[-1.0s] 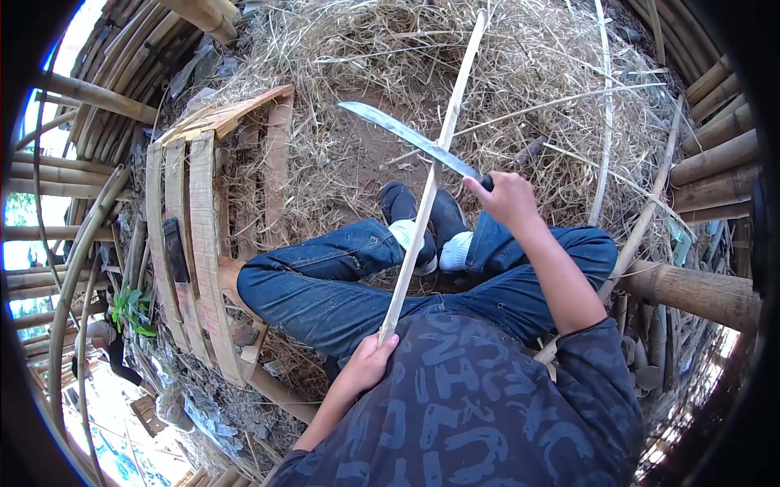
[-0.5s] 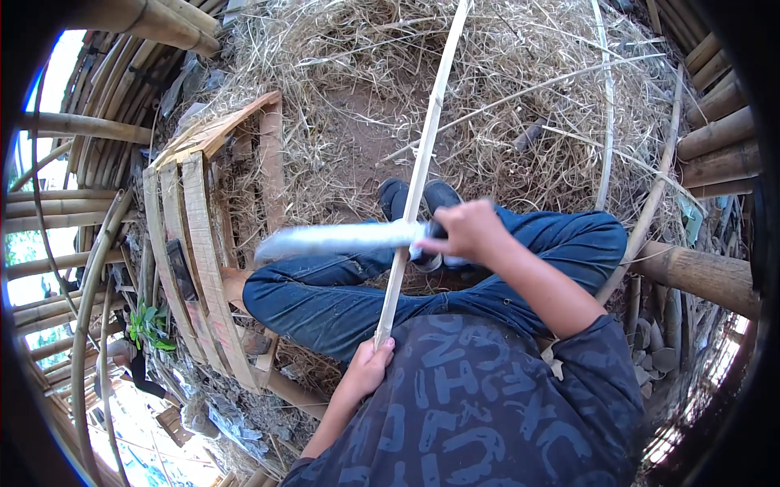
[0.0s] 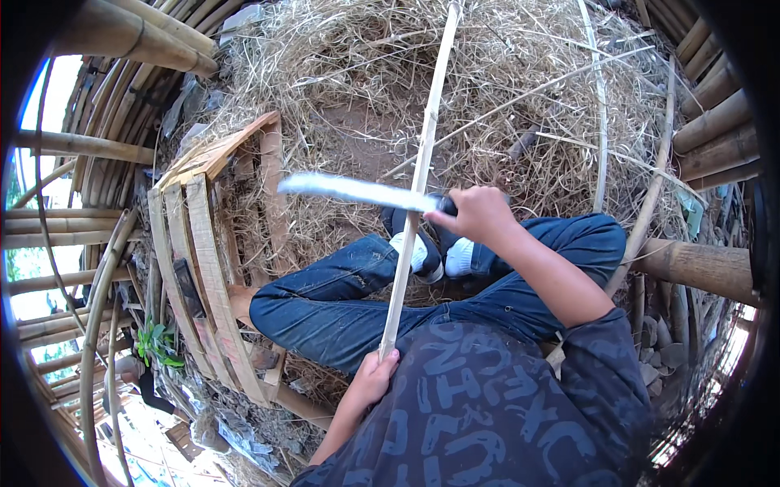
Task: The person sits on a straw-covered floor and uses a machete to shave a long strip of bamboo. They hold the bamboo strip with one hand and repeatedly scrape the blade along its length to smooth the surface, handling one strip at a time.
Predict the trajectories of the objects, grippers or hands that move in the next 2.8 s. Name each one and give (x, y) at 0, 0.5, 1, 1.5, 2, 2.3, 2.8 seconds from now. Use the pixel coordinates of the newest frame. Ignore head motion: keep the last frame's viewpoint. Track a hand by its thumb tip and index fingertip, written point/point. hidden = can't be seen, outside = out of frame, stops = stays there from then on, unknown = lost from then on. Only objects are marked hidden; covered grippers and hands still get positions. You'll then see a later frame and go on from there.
machete with black handle: (375, 194) (401, 134) (420, 101) (344, 261) (356, 309) (382, 213) (348, 268)
right hand: (430, 214)/(464, 207) (442, 165)/(477, 165) (455, 132)/(486, 140) (399, 289)/(434, 266) (409, 312)/(439, 286) (441, 235)/(474, 227) (408, 285)/(440, 270)

